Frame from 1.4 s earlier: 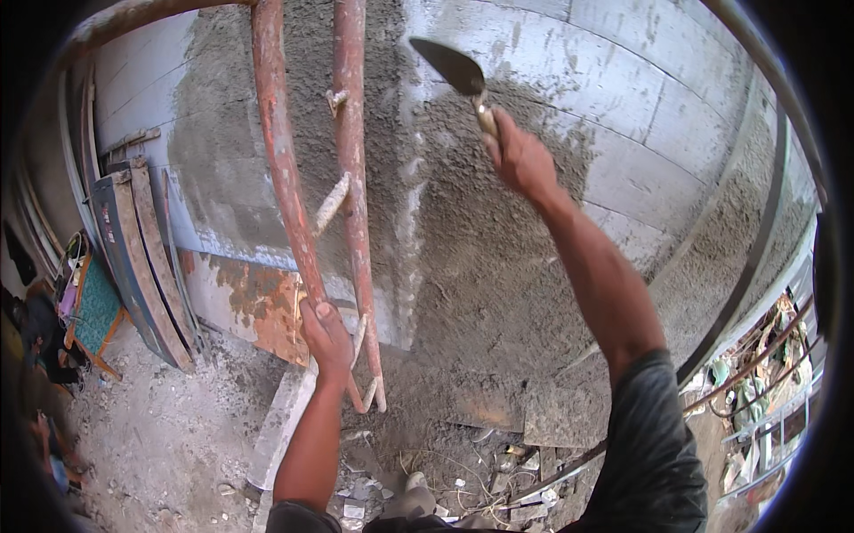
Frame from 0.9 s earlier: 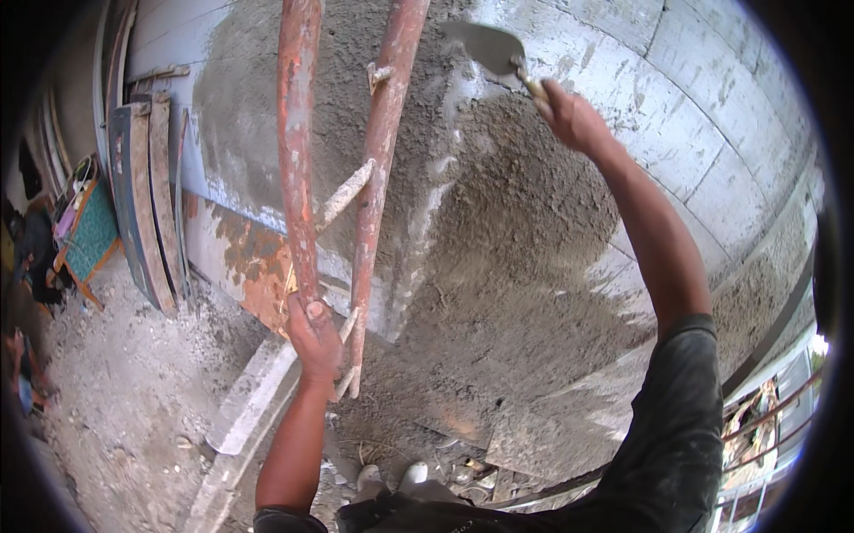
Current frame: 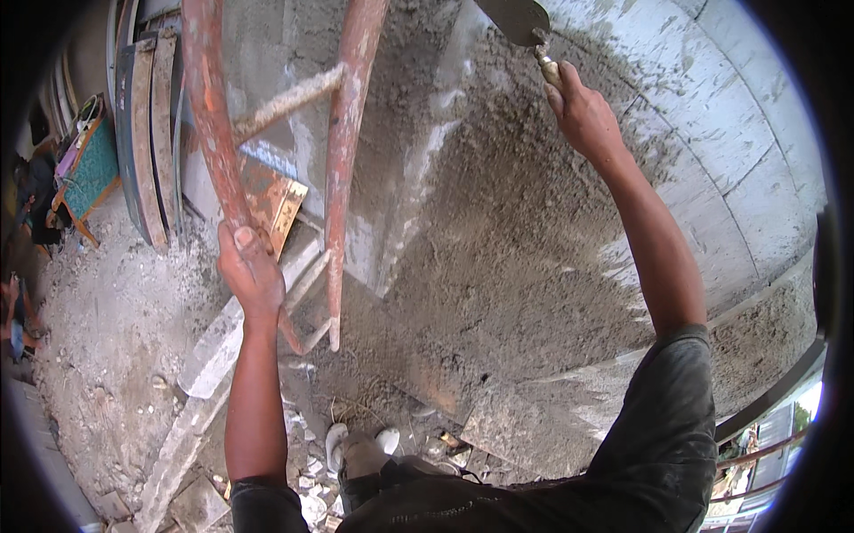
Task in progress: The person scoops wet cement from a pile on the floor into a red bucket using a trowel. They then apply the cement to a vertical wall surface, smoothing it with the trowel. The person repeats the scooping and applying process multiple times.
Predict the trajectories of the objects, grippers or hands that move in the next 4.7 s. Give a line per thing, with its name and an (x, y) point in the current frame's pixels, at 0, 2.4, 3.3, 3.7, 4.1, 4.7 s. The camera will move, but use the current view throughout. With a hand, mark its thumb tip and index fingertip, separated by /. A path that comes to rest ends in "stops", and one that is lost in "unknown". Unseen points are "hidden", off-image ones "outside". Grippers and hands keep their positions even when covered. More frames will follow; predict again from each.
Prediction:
steel trowel with wooden handle: (526, 27) (403, 282) (400, 299) (411, 373) (523, 445) (448, 514)
right hand: (549, 93)/(558, 85) (426, 316)/(423, 301) (413, 322)/(412, 312) (420, 398)/(426, 393) (491, 448)/(497, 454) outside

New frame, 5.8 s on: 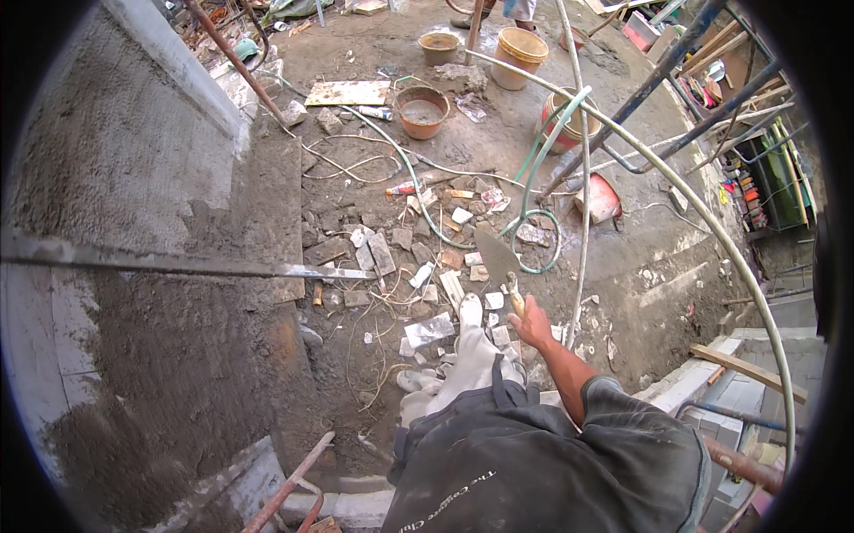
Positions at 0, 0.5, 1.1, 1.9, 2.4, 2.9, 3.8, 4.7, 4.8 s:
steel trowel with wooden handle: (502, 264) (520, 248) (505, 210) (524, 206) (626, 60) (623, 75) (590, 122) (471, 175) (458, 177)
left hand: (285, 482)/(284, 485) (395, 359)/(386, 355) (369, 326)/(367, 332) (378, 312)/(377, 317) (381, 315)/(379, 319) (381, 348)/(379, 351) (379, 348)/(378, 350) (380, 371)/(382, 377) (390, 374)/(390, 380)
right hand: (512, 319)/(526, 308) (529, 280)/(540, 275) (519, 248)/(527, 242) (540, 268)/(551, 252) (629, 135)/(643, 126) (636, 140)/(645, 136) (609, 184)/(617, 173) (483, 195)/(487, 195) (466, 187)/(469, 190)

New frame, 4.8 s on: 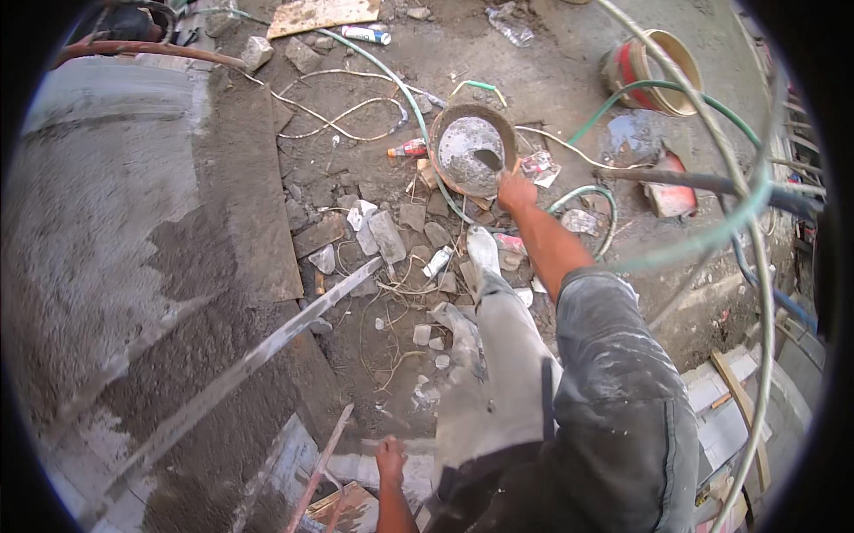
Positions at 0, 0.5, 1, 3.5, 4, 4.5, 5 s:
steel trowel with wooden handle: (491, 161) (482, 153) hidden (789, 213) (797, 235) (791, 240) (787, 233)
left hand: (393, 438)/(394, 437) (413, 420)/(413, 419) (403, 396)/(406, 399) unknown
right hand: (503, 181)/(507, 182) (498, 176)/(498, 171) (523, 154)/(528, 144) (774, 255)/(785, 247) (780, 258)/(789, 256) (777, 256)/(783, 255) (775, 249)/(781, 245)

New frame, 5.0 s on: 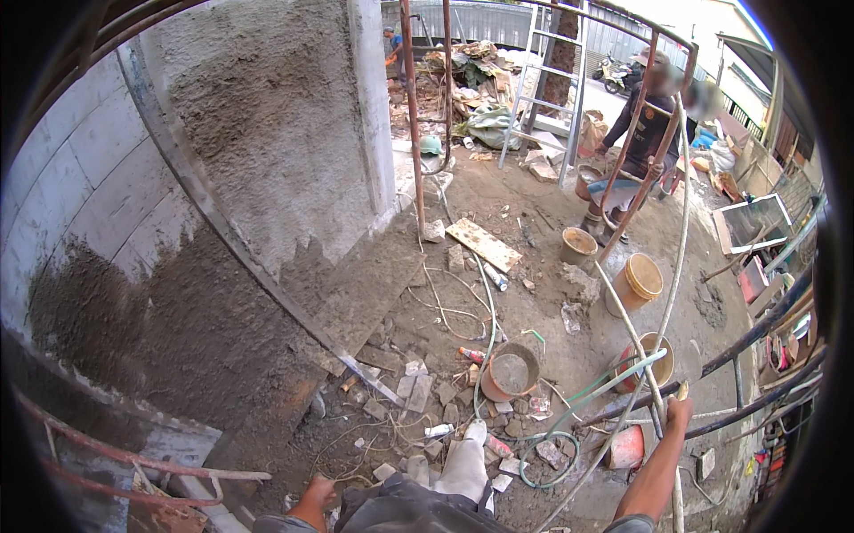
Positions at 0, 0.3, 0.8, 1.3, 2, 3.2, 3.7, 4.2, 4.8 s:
red cement bucket with yellow handle: (590, 183) (590, 183) (590, 183) (590, 183) (590, 183) (590, 183) (441, 334) (436, 338) (448, 343)
left hand: (334, 482)/(334, 484) (354, 444)/(354, 446) (345, 461)/(345, 464) (342, 455)/(343, 457) (337, 472)/(337, 473) (428, 370)/(424, 374) (463, 302)/(452, 307) (445, 297)/(442, 309) (436, 337)/(437, 344)
right hand: (673, 399)/(681, 402) (672, 397)/(679, 400) (673, 396)/(680, 400) (670, 395)/(677, 399) (678, 391)/(684, 394) (679, 415)/(693, 411) (675, 402)/(701, 395) unknown

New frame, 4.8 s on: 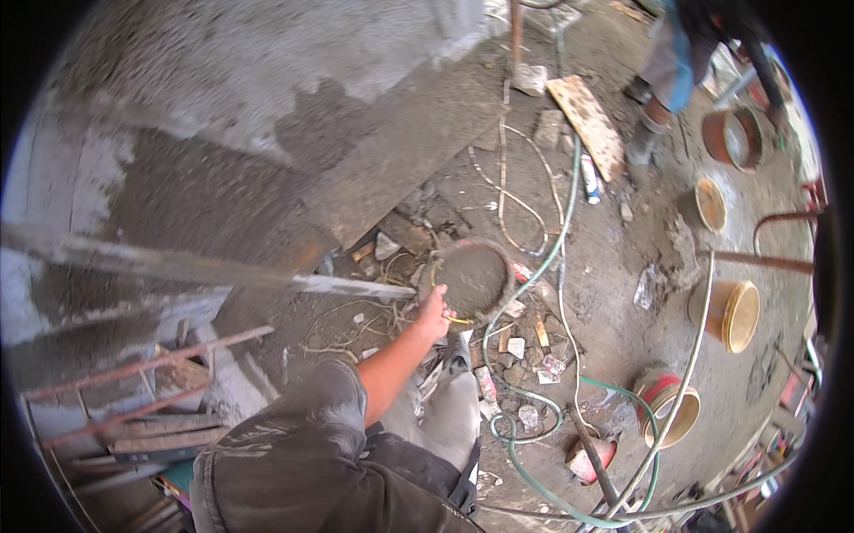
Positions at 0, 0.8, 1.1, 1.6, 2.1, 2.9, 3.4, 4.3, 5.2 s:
steel trowel with wooden handle: hidden (427, 417) (402, 399) (342, 354) (316, 328) (314, 322) (321, 322) (304, 338) (316, 336)
red cement bucket with yellow handle: (468, 282) (340, 359) (316, 341) (317, 329) stops
left hand: (443, 287)/(442, 295) (327, 360)/(332, 362) (306, 347)/(309, 347) (301, 366)/(302, 364) (309, 393)/(306, 387) (337, 392)/(337, 395) (378, 426)/(375, 435) (386, 435)/(380, 443) (385, 432)/(378, 440)
right hand: (617, 530)/(634, 532) (411, 465)/(438, 448) (403, 453)/(418, 437) (352, 409)/(356, 398) (330, 336)/(328, 326) (326, 326)/(324, 323) (331, 316)/(330, 314) (311, 330)/(314, 334) (322, 334)/(325, 337)

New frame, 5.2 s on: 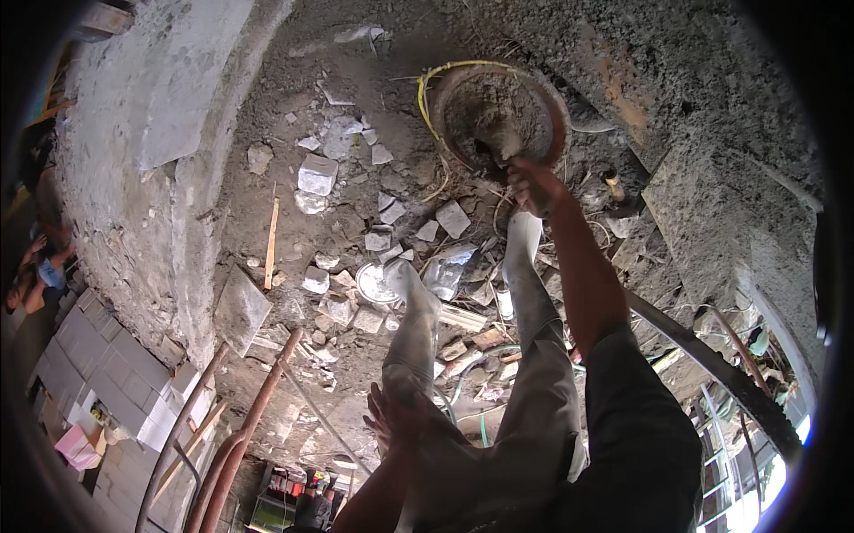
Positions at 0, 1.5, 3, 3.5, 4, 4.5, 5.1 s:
steel trowel with wooden handle: (500, 144) (556, 164) (570, 136) (528, 158) (545, 137) hidden (562, 127)
left hand: (420, 396)/(384, 377) (422, 389)/(385, 370) (448, 411)/(418, 404) (432, 418)/(400, 409) (428, 404)/(398, 400) (399, 439)/(369, 435) (441, 423)/(413, 417)
right hand: (514, 164)/(513, 175) (568, 209)/(576, 206) (611, 172)/(612, 160) (540, 189)/(545, 171) (632, 229)/(622, 180) unknown

